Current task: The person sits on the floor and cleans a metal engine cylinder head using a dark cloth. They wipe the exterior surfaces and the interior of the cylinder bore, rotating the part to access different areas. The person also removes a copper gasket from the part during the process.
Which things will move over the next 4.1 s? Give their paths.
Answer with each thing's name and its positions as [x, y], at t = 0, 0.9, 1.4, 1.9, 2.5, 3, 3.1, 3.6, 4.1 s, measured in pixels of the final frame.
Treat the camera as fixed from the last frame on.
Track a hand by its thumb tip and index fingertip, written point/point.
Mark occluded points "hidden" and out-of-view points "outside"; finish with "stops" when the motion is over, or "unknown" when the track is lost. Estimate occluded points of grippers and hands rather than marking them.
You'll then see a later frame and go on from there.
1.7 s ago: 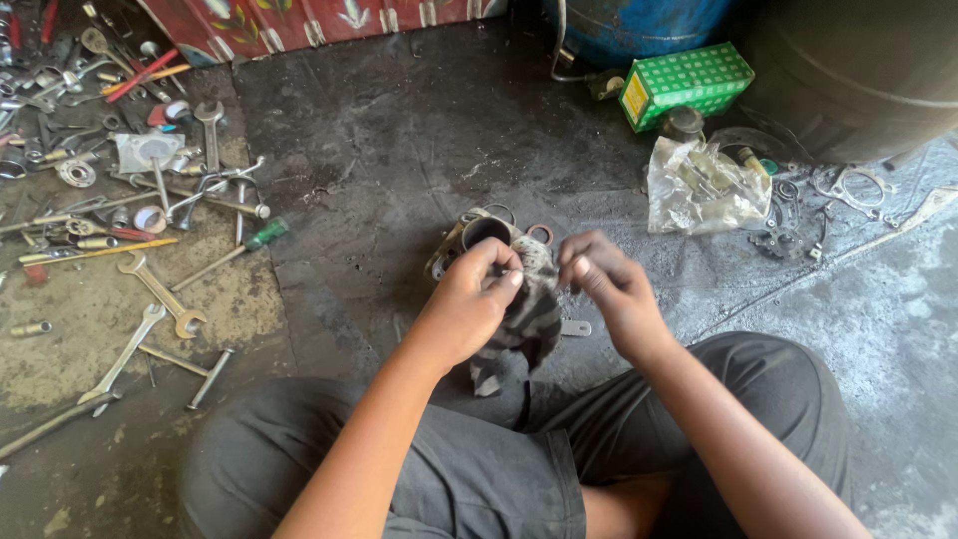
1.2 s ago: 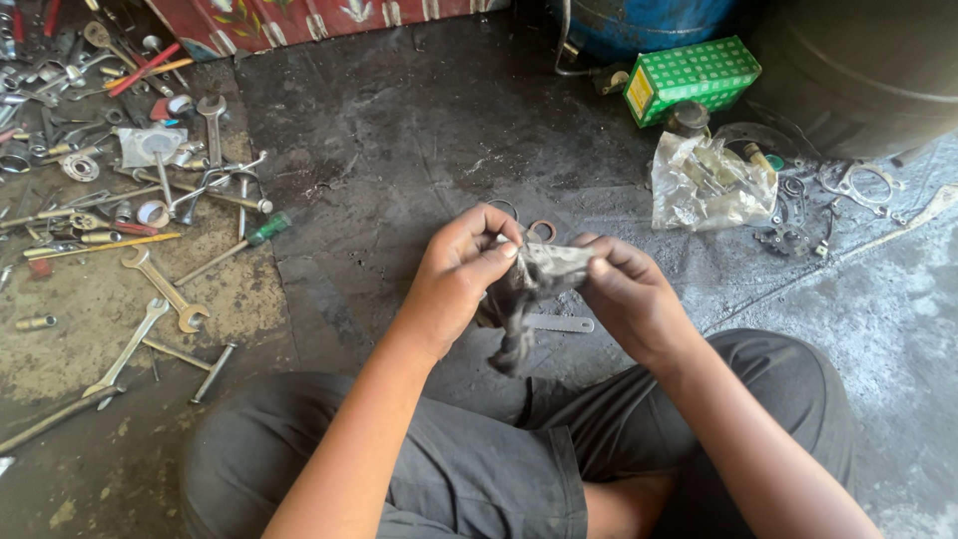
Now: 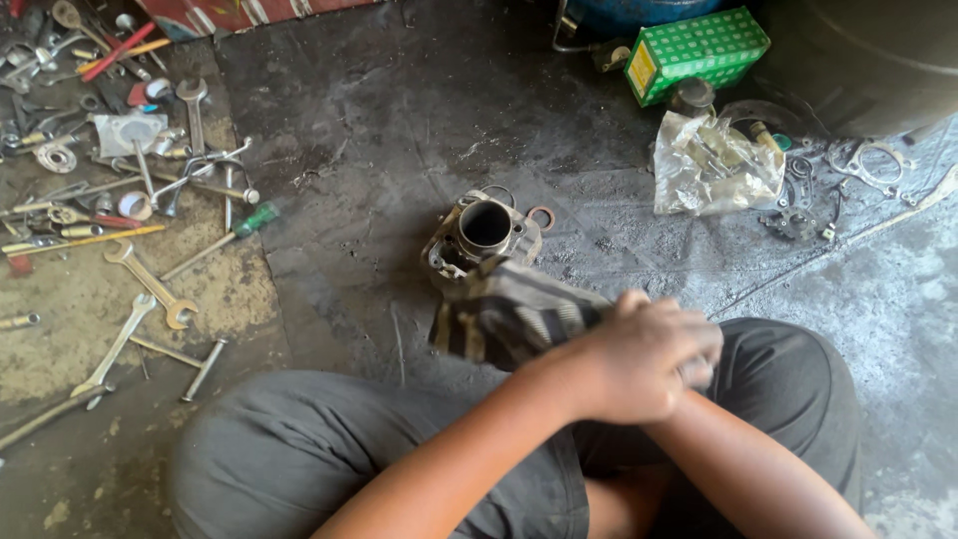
dark striped cloth: [509, 314] [517, 227] [512, 249] [546, 240] [514, 252] [518, 250] [517, 249] [523, 259] [506, 243]
left hand: [693, 369]/[698, 373] [390, 174]/[403, 163] [424, 181]/[427, 179] [409, 180]/[410, 178] [412, 182]/[411, 180] [387, 175]/[375, 172] [389, 175]/[379, 175] [404, 177]/[382, 157] [410, 150]/[396, 137]
right hand: [599, 267]/[563, 277] [520, 226]/[530, 168] [516, 223]/[512, 206] [543, 202]/[527, 208] [499, 210]/[493, 214] [508, 199]/[502, 197] [511, 194]/[508, 192] [526, 213]/[504, 189] [500, 240]/[478, 227]

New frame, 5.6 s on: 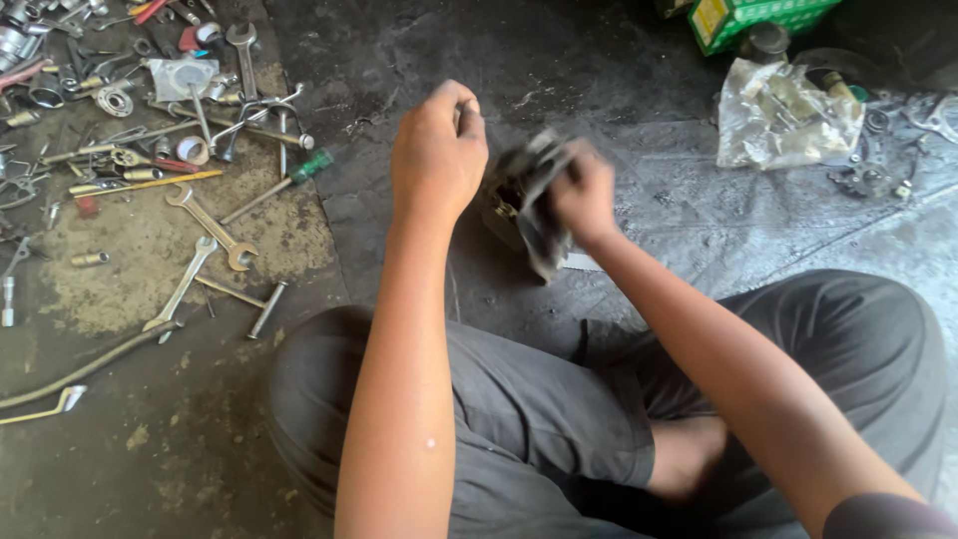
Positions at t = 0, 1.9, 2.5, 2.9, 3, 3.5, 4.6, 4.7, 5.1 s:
dark striped cloth: [539, 202] [651, 185] [587, 226] [587, 230] [582, 231] [572, 244] [609, 194] [601, 184] [601, 176]
finned metal engine cylinder: [504, 202] [504, 202] [555, 204] [556, 195] [555, 196] [556, 195] [557, 192] [558, 193] [510, 166]
left hand: [474, 102]/[471, 109] [436, 72]/[428, 92] [532, 186]/[521, 174] [523, 183]/[521, 177] [522, 185]/[521, 179] [522, 185]/[521, 180] [524, 185]/[521, 181] [521, 176]/[517, 169] [481, 91]/[477, 87]
right hand: [557, 166]/[553, 159] [691, 175]/[680, 176] [596, 228]/[592, 210] [568, 260]/[558, 226] [561, 270]/[552, 239] [564, 277]/[558, 239] [581, 155]/[538, 166] [570, 149]/[536, 156] [540, 154]/[552, 148]

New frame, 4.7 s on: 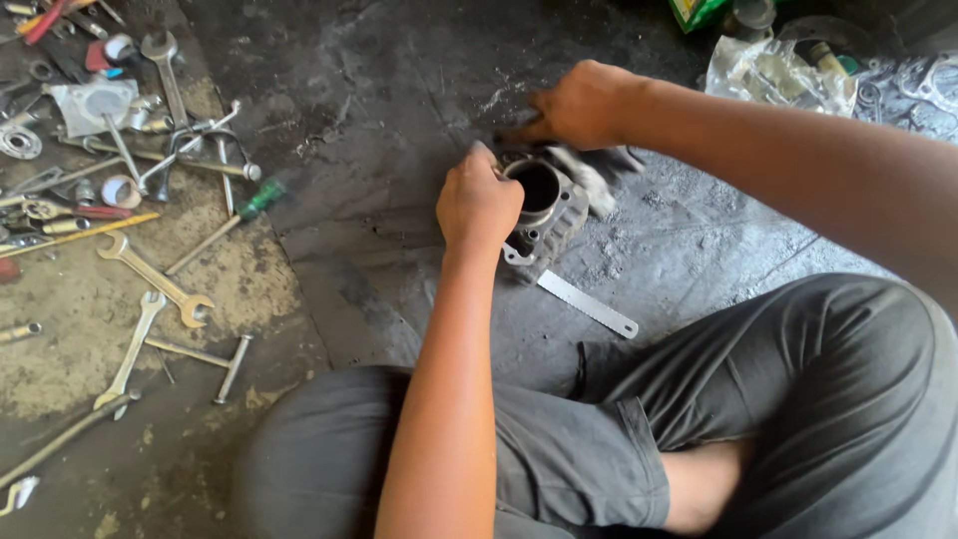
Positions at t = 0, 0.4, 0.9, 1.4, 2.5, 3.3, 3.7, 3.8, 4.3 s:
dark striped cloth: [587, 169] [575, 168] [506, 180] [512, 206] [741, 169] [723, 200] stops
finned metal engine cylinder: [542, 213] [480, 222] [480, 222] [480, 222] [568, 189] [524, 197] [558, 201] stops
flat steel scraper blade: [587, 304] [587, 304] [587, 304] [587, 304] [587, 304] [573, 282] [565, 290] [564, 292] hidden
left hand: [497, 169]/[492, 159] [442, 74]/[437, 70] [416, 58]/[421, 62] [403, 70]/[408, 74] [543, 166]/[510, 132] [461, 154]/[459, 165] [490, 154]/[477, 161] [499, 153]/[483, 162] [508, 150]/[483, 151]
right hand: [551, 131]/[512, 139] [517, 139]/[530, 129] [459, 219]/[463, 213] [532, 245]/[513, 207] [753, 141]/[742, 136] [563, 325]/[571, 291] [584, 301]/[574, 283] [585, 299]/[574, 281] [589, 309]/[574, 291]

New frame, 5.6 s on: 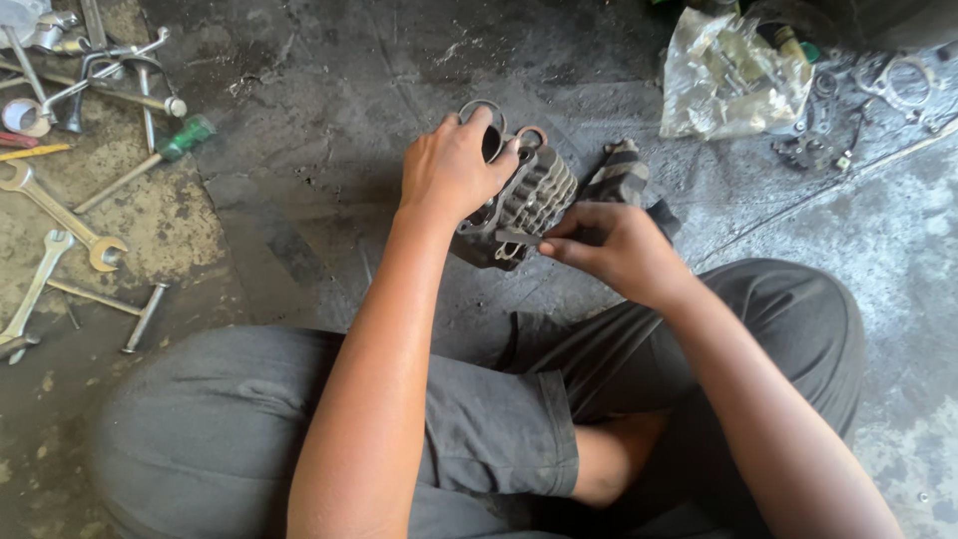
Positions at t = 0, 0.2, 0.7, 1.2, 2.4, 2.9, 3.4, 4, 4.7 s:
finned metal engine cylinder: [516, 199] [517, 195] [512, 194] [510, 196] [507, 204] [508, 207] [511, 207] [510, 208] [498, 211]
flat steel scraper blade: [519, 238] [553, 198] [542, 228] [551, 208] hidden [552, 207] [543, 222] [533, 212] [522, 201]
right hand: [554, 237]/[566, 226] [569, 216]/[587, 202] [567, 237]/[581, 225] [569, 223]/[586, 210] [554, 227]/[575, 220] [556, 225]/[573, 212] [555, 238]/[571, 220] [573, 203]/[578, 190] [539, 219]/[546, 206]

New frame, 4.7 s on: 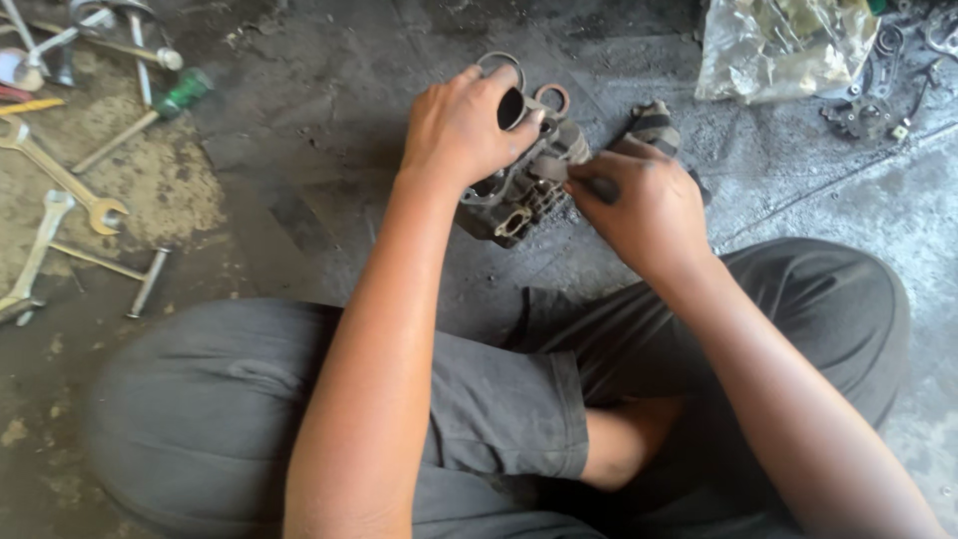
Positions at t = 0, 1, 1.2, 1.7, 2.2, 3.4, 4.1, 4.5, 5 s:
flat steel scraper blade: [551, 169] [545, 160] [541, 132] [562, 159] hidden hidden [527, 189] [566, 168] [551, 164]
right hand: [568, 188]/[577, 173] [563, 176]/[565, 162] [556, 160]/[550, 134] [585, 176]/[592, 163] [582, 181]/[583, 165] [583, 177]/[582, 165] [575, 172]/[583, 162] [578, 175]/[592, 135] [567, 187]/[572, 152]

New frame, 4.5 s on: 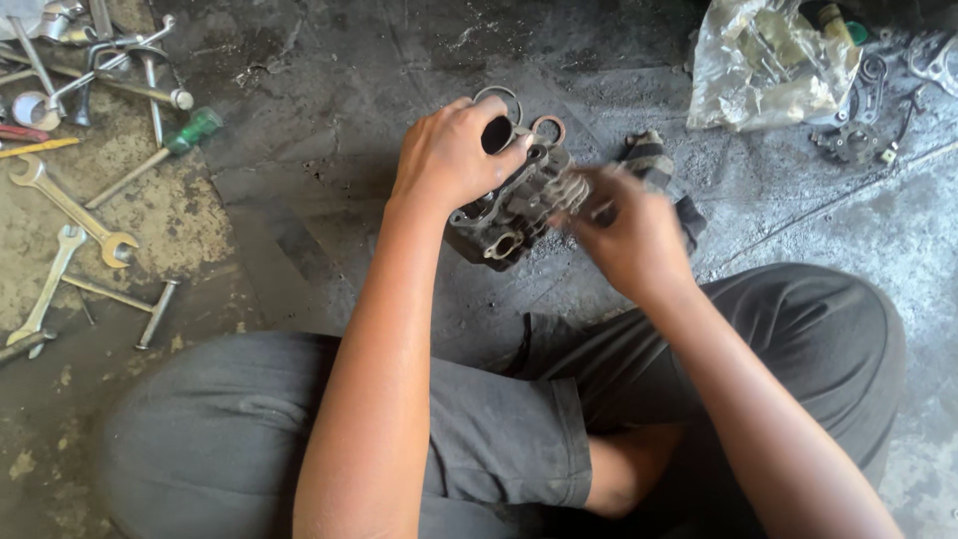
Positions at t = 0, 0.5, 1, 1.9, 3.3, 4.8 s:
flat steel scraper blade: [563, 195] [548, 191] [553, 194] [573, 171] hidden hidden
right hand: [575, 201]/[588, 163] [564, 214]/[568, 180] [564, 212]/[569, 184] [586, 195]/[579, 180] [581, 244]/[561, 223] [593, 224]/[583, 216]

